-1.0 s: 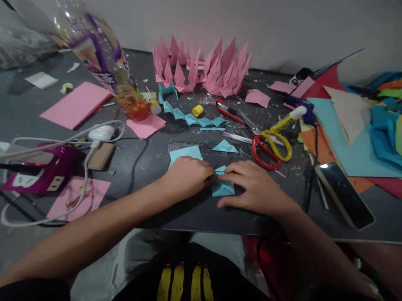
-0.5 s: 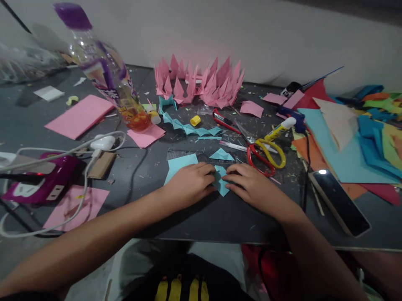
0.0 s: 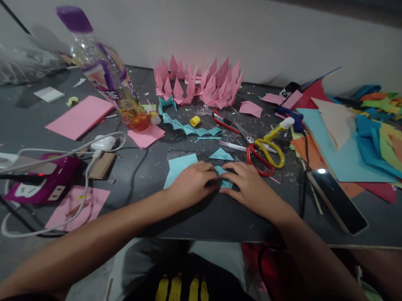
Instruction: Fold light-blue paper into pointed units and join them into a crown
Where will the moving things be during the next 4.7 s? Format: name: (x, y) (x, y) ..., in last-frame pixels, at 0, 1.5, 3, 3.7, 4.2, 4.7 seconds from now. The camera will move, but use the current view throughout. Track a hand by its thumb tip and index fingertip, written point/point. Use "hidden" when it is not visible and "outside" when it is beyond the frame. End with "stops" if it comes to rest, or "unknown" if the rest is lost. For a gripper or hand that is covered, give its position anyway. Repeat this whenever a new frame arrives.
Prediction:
light-blue origami paper piece: (223, 177) (217, 170) (217, 169) (218, 170) (218, 169) (223, 172)
left hand: (217, 188)/(215, 186) (217, 197)/(218, 187) (221, 200)/(217, 190) (217, 201)/(215, 192) (218, 194)/(213, 191) (218, 171)/(218, 165)
right hand: (221, 190)/(219, 180) (226, 177)/(229, 180) (227, 178)/(229, 180) (229, 181)/(234, 176) (227, 179)/(229, 173) (228, 165)/(228, 165)

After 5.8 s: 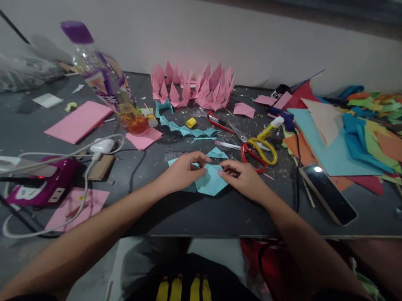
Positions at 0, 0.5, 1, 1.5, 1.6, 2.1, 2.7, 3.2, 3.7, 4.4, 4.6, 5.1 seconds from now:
light-blue origami paper piece: (212, 180) (216, 190) (217, 190) (217, 190) (217, 190) (217, 190) (217, 191) (217, 190) (218, 187) (215, 182) (214, 177) (214, 165)
left hand: (207, 170)/(211, 165) (208, 177)/(208, 178) (207, 177)/(208, 179) (204, 179)/(207, 180) (205, 181)/(205, 182) (205, 183)/(199, 185) (203, 186)/(204, 182) (202, 187)/(208, 179) (204, 186)/(206, 178) (203, 184)/(203, 182) (202, 185)/(200, 185) (207, 188)/(209, 182)
right hand: (217, 174)/(216, 172) (214, 175)/(209, 173) (216, 173)/(211, 178) (217, 178)/(212, 178) (218, 177)/(212, 178) (218, 179)/(213, 178) (219, 179)/(211, 178) (216, 180)/(210, 177) (221, 174)/(218, 176) (209, 195)/(209, 186) (215, 189)/(213, 188) (227, 178)/(221, 180)

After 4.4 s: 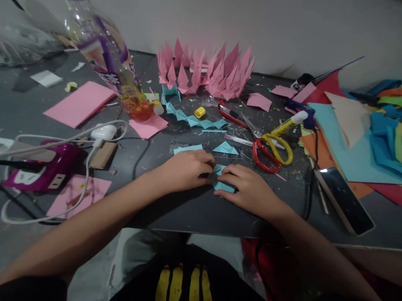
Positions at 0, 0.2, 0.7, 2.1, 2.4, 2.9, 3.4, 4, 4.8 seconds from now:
light-blue origami paper piece: (223, 179) (222, 173) (223, 161) (222, 159) (222, 158) (223, 159) (223, 159) (224, 158) (221, 158)
left hand: (210, 180)/(210, 178) (209, 181)/(206, 180) (213, 185)/(216, 179) (218, 188)/(220, 177) (218, 189)/(220, 180) (217, 192)/(224, 178) (215, 192)/(217, 182) (220, 178)/(218, 176) (219, 185)/(217, 179)
right hand: (216, 192)/(216, 182) (222, 186)/(220, 185) (237, 176)/(228, 177) (230, 170)/(233, 173) (231, 170)/(232, 173) (230, 172)/(233, 170) (233, 171)/(229, 174) (232, 174)/(225, 173) (227, 165)/(225, 162)

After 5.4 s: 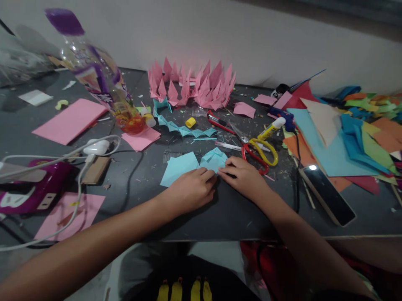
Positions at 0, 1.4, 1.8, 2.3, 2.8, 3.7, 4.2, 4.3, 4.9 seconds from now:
light-blue origami paper piece: (214, 162) (214, 159) (214, 161) (211, 161) (213, 169) (217, 181) stops
left hand: (213, 192)/(213, 182) (208, 174)/(214, 174) (207, 176)/(206, 177) (205, 189)/(208, 183) (212, 190)/(213, 189) (209, 171)/(212, 168) (212, 177)/(208, 178) (213, 179)/(208, 180) (208, 180)/(200, 181)
right hand: (220, 172)/(217, 172) (218, 185)/(214, 180) (217, 187)/(214, 181) (217, 186)/(212, 181) (221, 161)/(220, 160) (220, 171)/(214, 170) (219, 176)/(215, 179) (219, 178)/(216, 181) (218, 176)/(211, 176)

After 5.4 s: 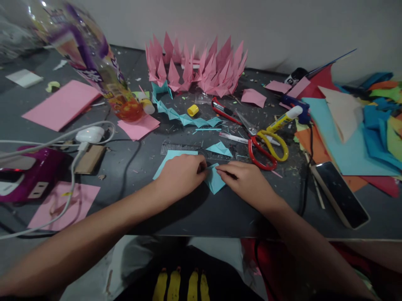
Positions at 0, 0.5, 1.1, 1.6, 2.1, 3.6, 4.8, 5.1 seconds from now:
left hand: (205, 170)/(202, 171) (211, 168)/(209, 167) (211, 174)/(212, 174) (207, 179)/(213, 174) (207, 180)/(207, 181) (213, 204)/(218, 191) (208, 175)/(209, 172) (212, 174)/(211, 162)
right hand: (220, 171)/(213, 171) (220, 166)/(215, 167) (221, 168)/(216, 170) (223, 174)/(216, 169) (223, 172)/(215, 170) (224, 182)/(225, 184) (226, 179)/(224, 174) (223, 177)/(224, 170)

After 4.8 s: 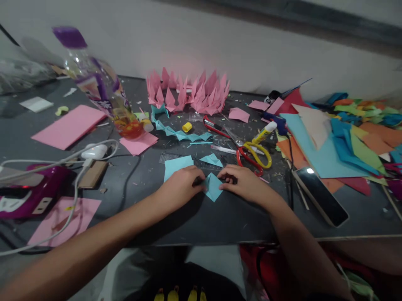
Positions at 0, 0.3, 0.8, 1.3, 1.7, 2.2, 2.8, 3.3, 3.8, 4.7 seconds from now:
light-blue origami paper piece: (213, 187) (210, 183) (210, 183) (211, 184) (214, 187) (214, 187) (214, 174) (215, 168) (211, 172) (210, 176)
left hand: (203, 184)/(204, 181) (207, 182)/(205, 172) (207, 181)/(207, 176) (198, 183)/(209, 183) (199, 192)/(207, 190) (201, 192)/(207, 189) (208, 173)/(205, 179) (216, 186)/(211, 180) (214, 180)/(213, 174) (216, 179)/(211, 187)
right hand: (220, 186)/(217, 182) (217, 185)/(217, 178) (215, 183)/(214, 177) (218, 180)/(216, 180) (222, 186)/(214, 185) (222, 191)/(214, 187) (222, 183)/(219, 170) (225, 172)/(227, 174) (220, 176)/(218, 171) (214, 178)/(215, 177)

